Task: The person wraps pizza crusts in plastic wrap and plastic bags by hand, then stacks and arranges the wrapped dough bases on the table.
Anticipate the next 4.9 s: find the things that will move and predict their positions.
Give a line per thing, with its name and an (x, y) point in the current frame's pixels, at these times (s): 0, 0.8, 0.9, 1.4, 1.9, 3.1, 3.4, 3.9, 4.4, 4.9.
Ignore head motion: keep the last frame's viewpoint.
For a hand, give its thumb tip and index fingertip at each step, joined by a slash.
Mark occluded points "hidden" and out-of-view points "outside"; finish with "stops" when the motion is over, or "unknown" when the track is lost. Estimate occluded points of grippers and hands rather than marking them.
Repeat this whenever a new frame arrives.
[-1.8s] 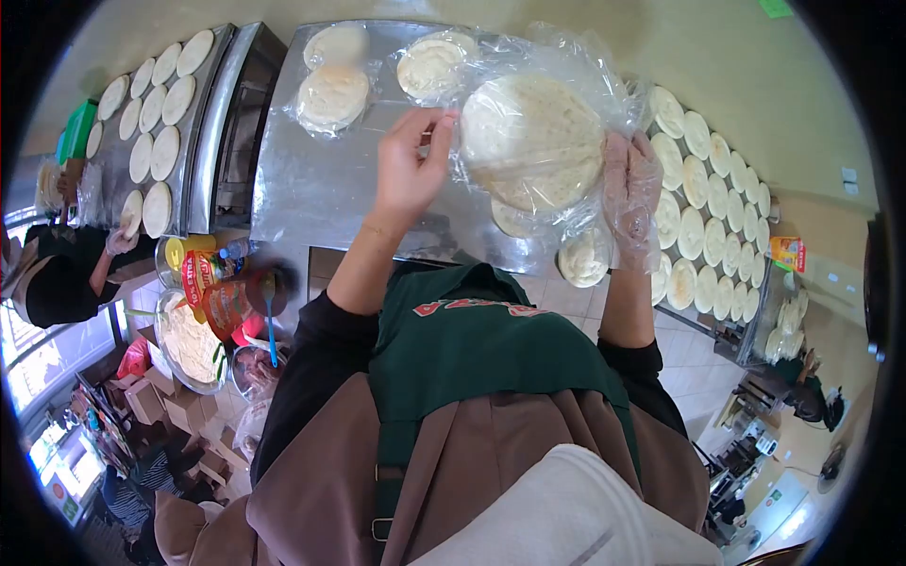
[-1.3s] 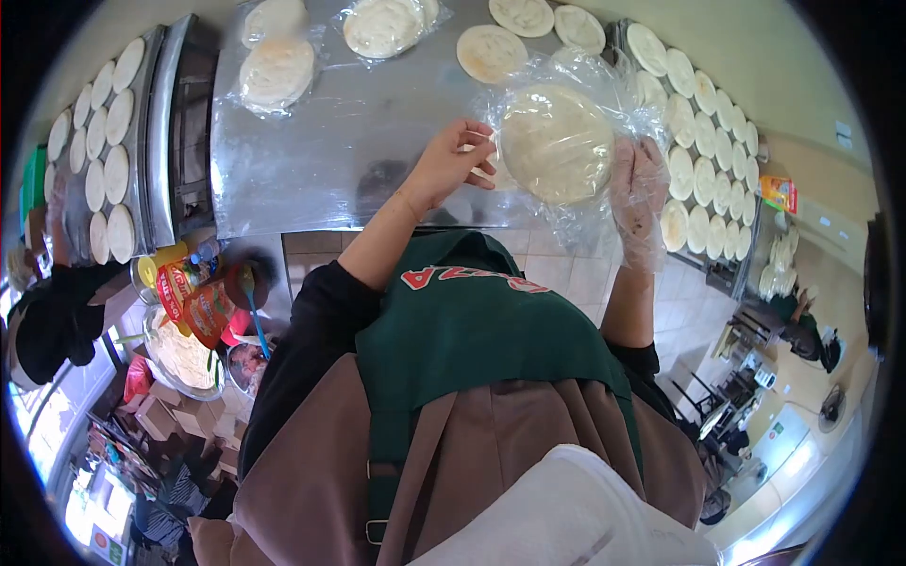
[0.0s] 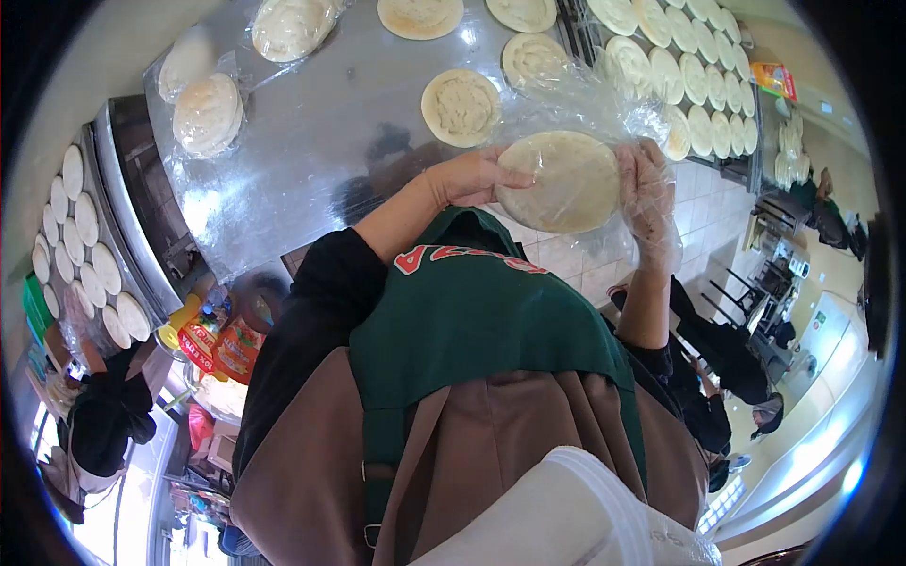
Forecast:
pizza crust with browned patch: (558, 181) (439, 71) (445, 77) (448, 81) (445, 84) (287, 201) stops
pale pizza crust with thick rim: hidden hidden hidden hidden hidden (269, 425) (280, 432) (261, 407) (289, 437) (323, 456)
bunch of clear plastic wrap: (595, 120) (624, 154) (627, 158) (629, 158) (628, 155) (351, 58) (359, 60) (358, 70) (347, 92) (327, 152)
left hand: (531, 184)/(547, 158) (456, 98)/(467, 63) (456, 98)/(455, 62) (426, 71)/(420, 70) (432, 80)/(431, 72) (290, 431)/(267, 425) (299, 437)/(278, 432) (277, 429)/(258, 416) (306, 453)/(289, 443) (337, 465)/(326, 461)
right hand: (624, 151)/(620, 150) (686, 165)/(676, 168) (686, 167)/(676, 171) (687, 173)/(677, 179) (688, 171)/(677, 177) outside outside outside outside (423, 41)/(421, 38)

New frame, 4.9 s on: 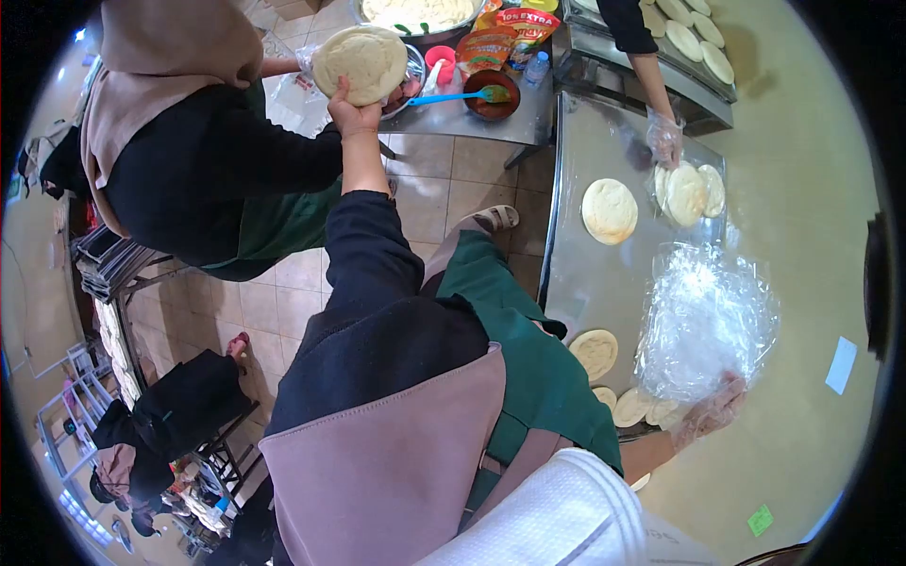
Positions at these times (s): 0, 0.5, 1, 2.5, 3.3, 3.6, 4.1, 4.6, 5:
pale pizza crust with thick rim: (360, 65) (358, 62) hidden (700, 170) (712, 197) (714, 247) (702, 224) (574, 89) (422, 72)
bunch of clear plastic wrap: (705, 323) (707, 326) (707, 319) (685, 425) (666, 464) (667, 455) (681, 432) (703, 342) (709, 278)
right hand: (742, 382)/(728, 375) (741, 384)/(728, 376) (724, 381)/(720, 368) (676, 449)/(672, 451) (649, 483)/(645, 483) (638, 487)/(638, 488) (668, 474)/(678, 491) (709, 398)/(714, 389) (735, 335)/(741, 319)

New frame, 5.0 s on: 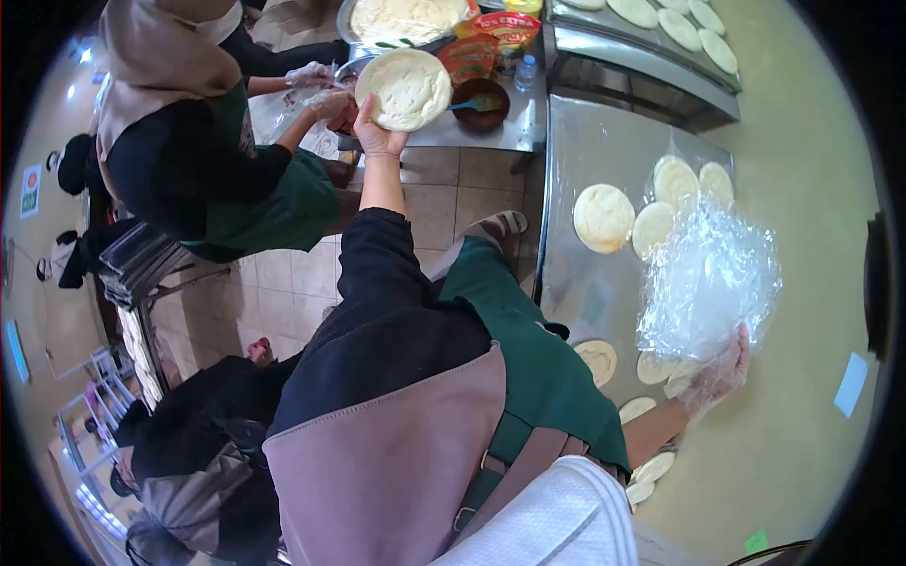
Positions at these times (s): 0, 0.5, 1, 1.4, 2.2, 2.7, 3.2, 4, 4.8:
pizza crust with browned patch: (603, 218) (603, 218) (603, 218) (603, 218) (603, 218) (603, 218) (608, 222) (623, 348) (640, 363)
pale pizza crust with thick rim: (403, 91) (370, 104) (381, 106) (395, 109) (574, 125) (581, 131) stops
bunch of clear plastic wrap: (708, 283) (709, 279) (707, 282) (708, 288) (703, 336) (701, 339) (689, 374) (651, 461) (597, 486)
left hand: (371, 95)/(385, 76) (351, 116)/(349, 102) (355, 113)/(354, 97) (371, 118)/(362, 94) (573, 112)/(574, 103) (586, 139)/(574, 114) (605, 208)/(599, 193) (626, 337)/(630, 331) (645, 356)/(647, 353)
right hand: (736, 344)/(743, 326) (738, 338)/(742, 320) (736, 338)/(741, 322) (736, 339)/(742, 324) (717, 379)/(720, 369) (716, 382)/(720, 371) (696, 417)/(704, 408) (643, 503)/(650, 498) (585, 525)/(590, 521)

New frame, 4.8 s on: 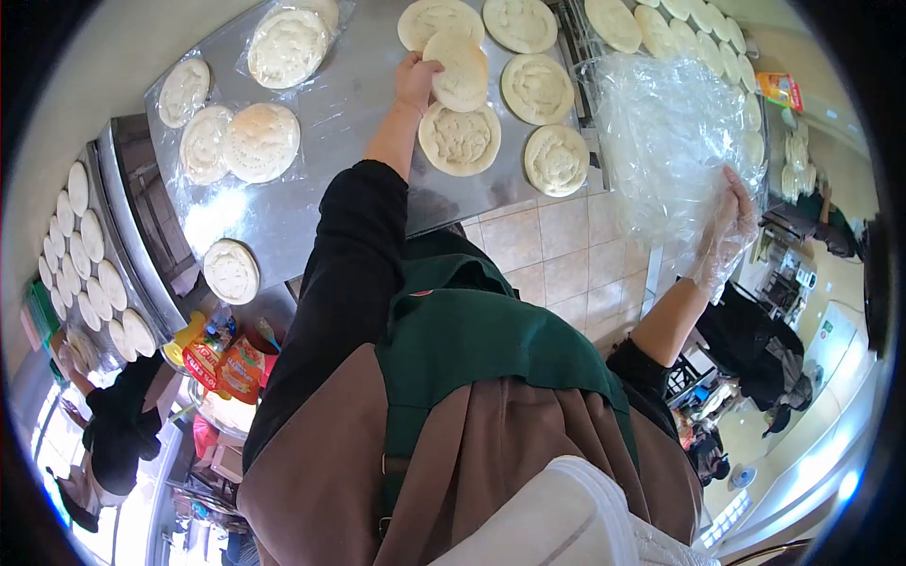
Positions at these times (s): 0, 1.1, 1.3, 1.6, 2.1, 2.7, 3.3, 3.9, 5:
pizza crust with browned patch: (456, 69) (468, 133) (461, 135) (478, 143) (482, 178) (490, 184) stops
pizza crust with golden underside: (262, 141) (262, 141) (262, 141) (262, 141) (262, 141) (262, 141) (262, 141) (251, 136) (357, 149)
bunch of clear plastic wrap: (671, 149) (671, 155) (671, 159) (672, 162) (681, 169) (660, 135) (499, 72) (381, 150) (357, 56)
left hand: (441, 66)/(437, 58) (447, 134)/(445, 128) (443, 137)/(443, 127) (460, 144)/(474, 133) (463, 186)/(469, 176) (403, 185)/(376, 164) (236, 188)/(226, 192) (235, 177)/(213, 178) (277, 206)/(256, 173)
right hand: (732, 191)/(728, 172) (728, 204)/(724, 183) (726, 206)/(722, 185) (729, 207)/(724, 187) (735, 220)/(733, 201) (728, 190)/(723, 172) (593, 80)/(584, 57) (429, 121)/(411, 112) (402, 119)/(418, 97)

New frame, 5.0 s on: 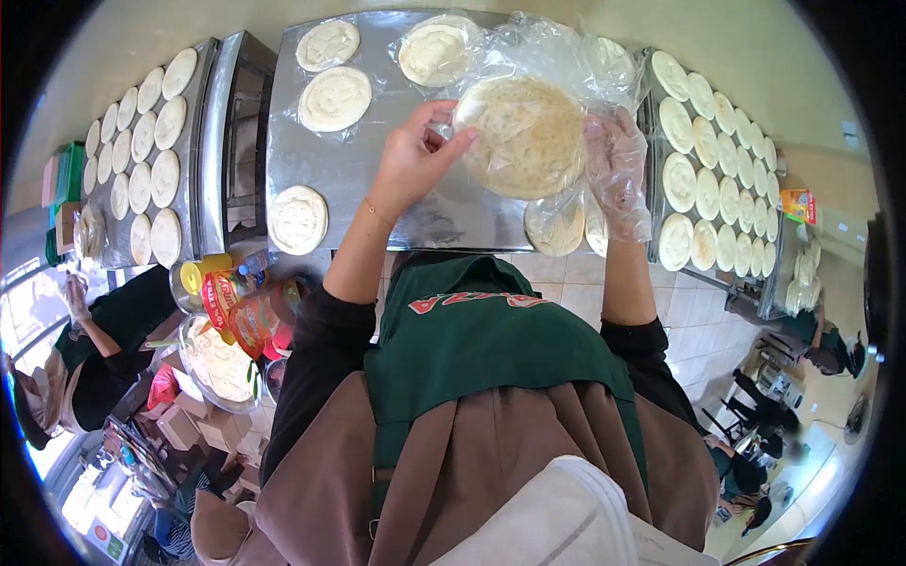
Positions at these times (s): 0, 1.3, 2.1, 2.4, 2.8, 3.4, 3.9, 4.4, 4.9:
pizza crust with golden underside: (521, 136) (475, 88) (488, 150) (491, 168) (486, 173) (482, 144) (503, 149) (516, 157) (534, 180)
bunch of clear plastic wrap: (566, 78) (565, 98) (533, 87) (534, 99) (543, 104) (555, 125) (558, 144) (569, 175) (590, 191)
left hand: (470, 136)/(456, 110) (444, 133)/(430, 109) (414, 107)/(414, 74) (429, 112)/(440, 99) (427, 105)/(430, 98) (429, 102)/(413, 116) (428, 100)/(435, 116) (405, 74)/(420, 83) (507, 162)/(508, 145)
right hand: (582, 122)/(584, 117) (563, 108)/(558, 99) (561, 119)/(559, 114) (557, 127)/(557, 120) (550, 133)/(553, 128) (555, 138)/(558, 134) (573, 147)/(574, 145) (585, 154)/(583, 155) (592, 174)/(594, 176)

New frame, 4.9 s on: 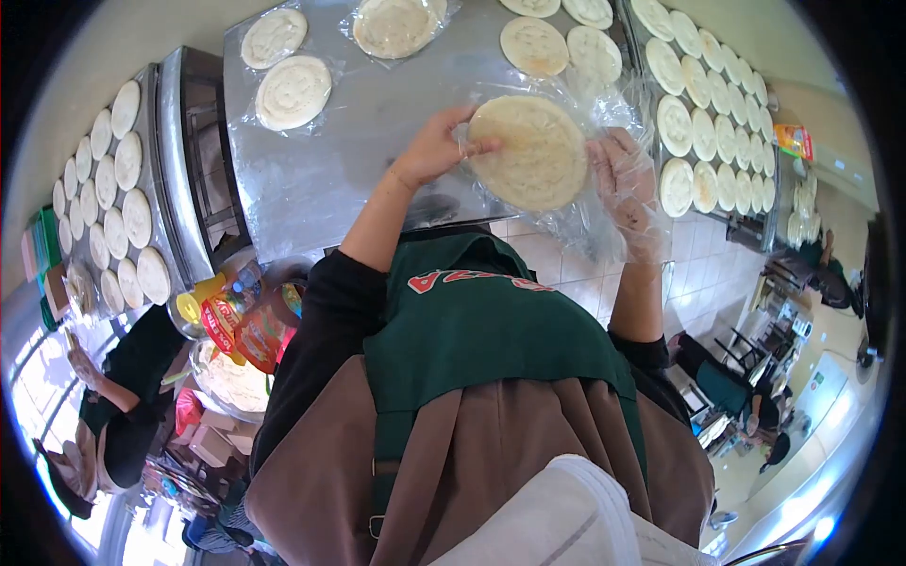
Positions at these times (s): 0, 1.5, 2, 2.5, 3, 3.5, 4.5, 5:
pizza crust with golden underside: (528, 151) (472, 94) stops
pale dimpled pizza crust: (395, 23) outside (602, 51) (612, 97) (595, 93) (577, 111) (502, 150) (513, 158)
bunch of clear plastic wrap: (595, 163) (624, 141) (598, 150) (590, 164) (560, 166) (588, 158) (580, 130) (568, 125)
left hand: (497, 138)/(494, 117) (434, 24)/(421, 11) (567, 129)/(597, 117) (506, 42)/(500, 24) (408, 24)/(406, 19) (465, 91)/(467, 73) (455, 142)/(454, 105) (476, 163)/(475, 123)
right hand: (595, 145)/(598, 146) (658, 161)/(641, 139) (629, 118)/(622, 111) (638, 126)/(630, 122) (640, 133)/(620, 129) (636, 142)/(631, 133) (575, 142)/(587, 127) (558, 147)/(564, 141)

